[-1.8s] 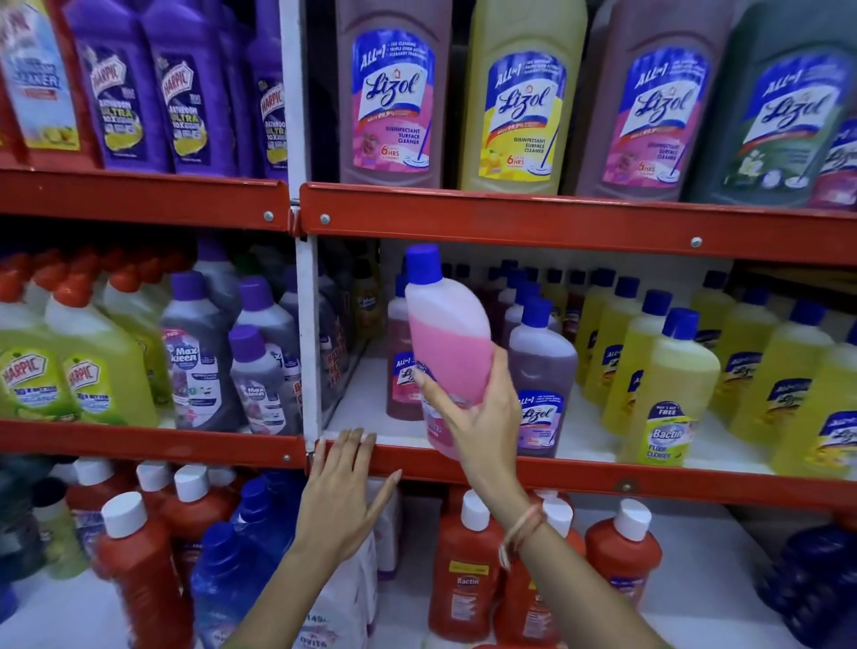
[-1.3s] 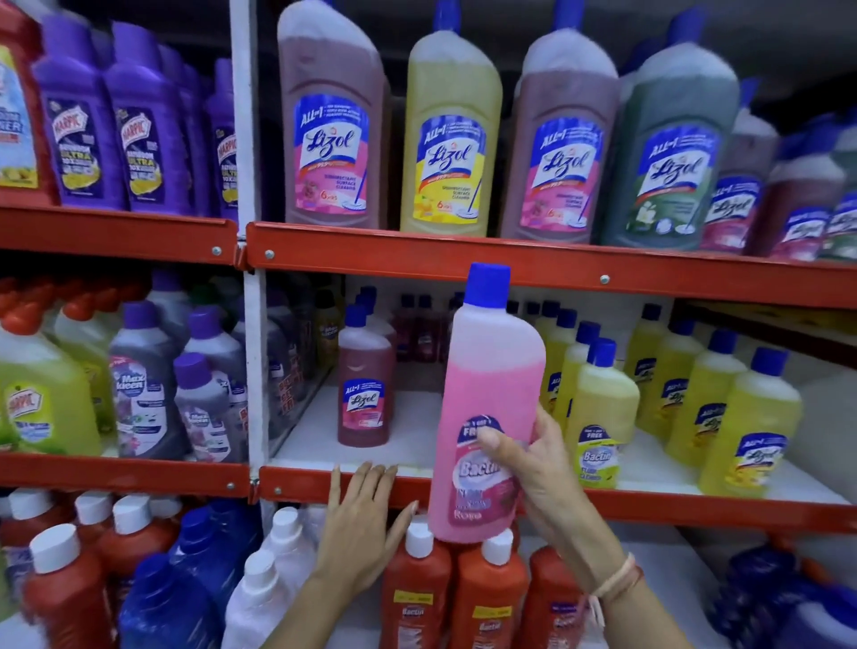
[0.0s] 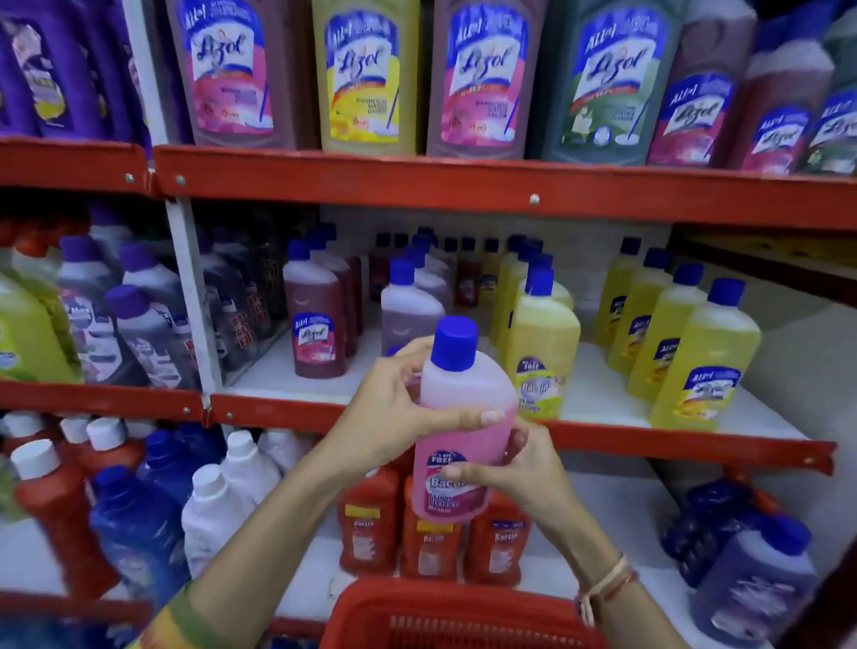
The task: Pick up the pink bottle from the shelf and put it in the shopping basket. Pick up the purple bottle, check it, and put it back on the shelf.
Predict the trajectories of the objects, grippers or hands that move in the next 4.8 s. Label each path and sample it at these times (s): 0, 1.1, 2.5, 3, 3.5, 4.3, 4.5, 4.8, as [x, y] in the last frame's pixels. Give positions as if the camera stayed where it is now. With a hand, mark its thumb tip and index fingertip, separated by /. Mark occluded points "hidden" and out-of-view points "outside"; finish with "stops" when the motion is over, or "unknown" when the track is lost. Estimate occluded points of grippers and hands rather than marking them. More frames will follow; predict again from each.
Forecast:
pink Bactin floor cleaner bottle: [461, 426] outside hidden hidden hidden hidden hidden hidden
purple Lizol bottle: [410, 316] [410, 316] [410, 316] [410, 341] [436, 304] [408, 322] [431, 364] [431, 335]
left hand: [494, 421]/[487, 364] outside [365, 412]/[362, 388] [357, 411]/[356, 400] [358, 418]/[358, 400] [354, 415]/[355, 410] stops
right hand: [445, 479]/[454, 424] outside [427, 382]/[454, 346] [391, 364]/[418, 343] [396, 337]/[454, 314] [425, 373]/[400, 329] [424, 342]/[382, 324] [425, 363]/[392, 334]

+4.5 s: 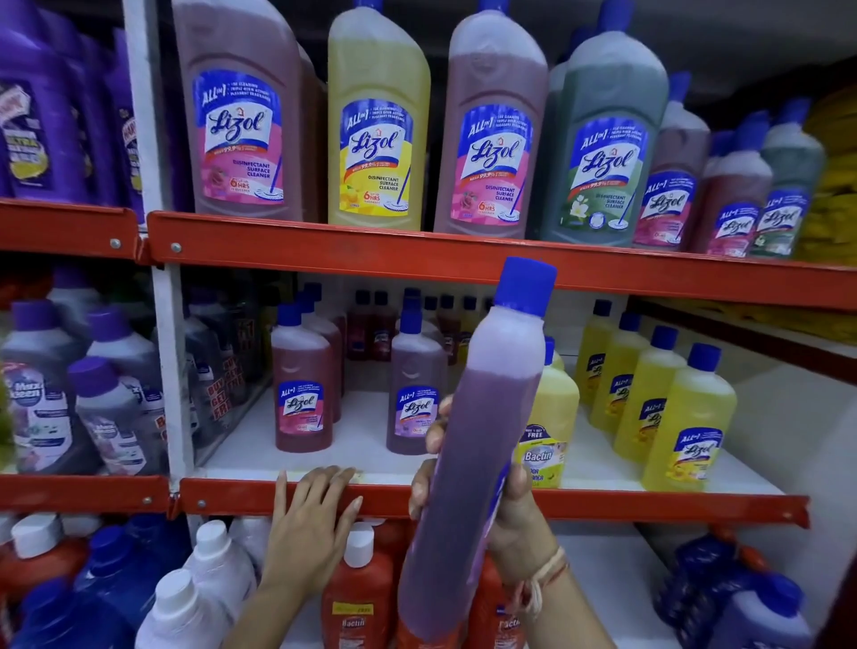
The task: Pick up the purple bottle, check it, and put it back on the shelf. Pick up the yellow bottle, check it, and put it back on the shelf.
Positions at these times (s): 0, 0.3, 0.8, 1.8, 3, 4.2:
purple Lizol bottle: [475, 452] [469, 419] [423, 384] [418, 411] stops
yellow Bactin floor cleaner bottle: [550, 419] [550, 419] [550, 419] [550, 419] [537, 415] [686, 435]
left hand: [354, 491]/[350, 482] [353, 492]/[349, 484] [355, 500]/[352, 474] [362, 493]/[353, 463] [519, 513]/[500, 480] [530, 515]/[487, 495]
right hand: [465, 428]/[408, 404] [463, 448]/[415, 412] [407, 412]/[415, 384] [410, 445]/[426, 412] [527, 451]/[539, 418] [735, 495]/[632, 430]

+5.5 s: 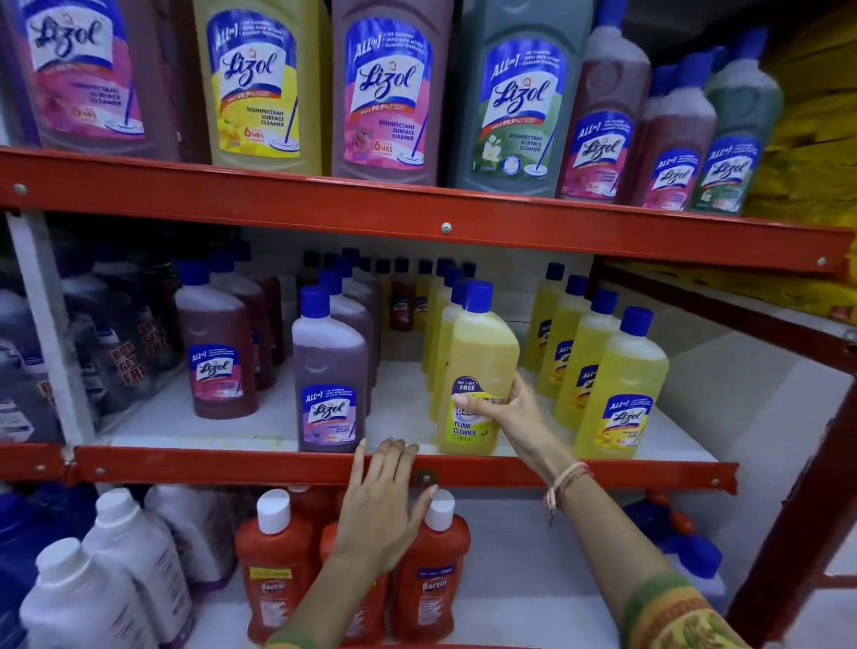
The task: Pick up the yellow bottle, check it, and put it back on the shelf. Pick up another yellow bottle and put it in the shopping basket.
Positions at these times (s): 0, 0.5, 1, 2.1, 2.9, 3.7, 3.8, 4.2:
yellow Bactin floor cleaner bottle: [478, 373] [469, 381] [466, 382] [472, 386] [555, 374] [547, 543] [532, 583] outside
left hand: [431, 484]/[412, 451] [433, 485]/[413, 450] [431, 488]/[411, 453] [464, 388]/[433, 355] [427, 448]/[417, 434] [544, 497]/[532, 442] [529, 544]/[516, 482] outside
right hand: [457, 405]/[473, 369] [449, 418]/[462, 382] [451, 427]/[469, 391] [471, 393]/[485, 353] [555, 393]/[538, 342] [528, 547]/[520, 474] [515, 585]/[515, 512] outside

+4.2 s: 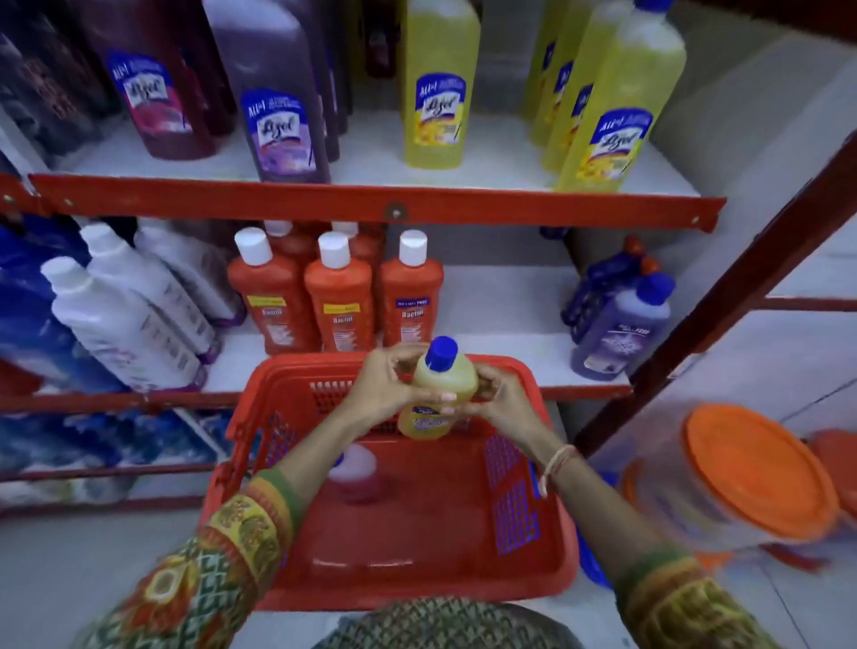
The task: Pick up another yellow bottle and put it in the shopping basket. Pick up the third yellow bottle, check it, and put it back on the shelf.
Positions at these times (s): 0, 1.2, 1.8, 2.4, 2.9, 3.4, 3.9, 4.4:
yellow Bactin floor cleaner bottle: [437, 391] [427, 480] [440, 474] hidden hidden hidden hidden hidden
yellow Lizol bottle: [623, 103] [623, 103] [623, 103] [623, 103] [617, 81] [620, 26] [622, 40] [642, 44]
left hand: [453, 403]/[446, 360] [422, 516]/[419, 475] [435, 326]/[443, 300] [477, 183]/[464, 162] [468, 193]/[456, 179] [467, 195]/[455, 190] stops
right hand: [453, 422]/[453, 379] [438, 510]/[438, 474] [474, 311]/[475, 288] [621, 121]/[677, 78] [586, 77]/[623, 73] [568, 36]/[643, 22] [655, 29]/[568, 30] [638, 56]/[622, 43]

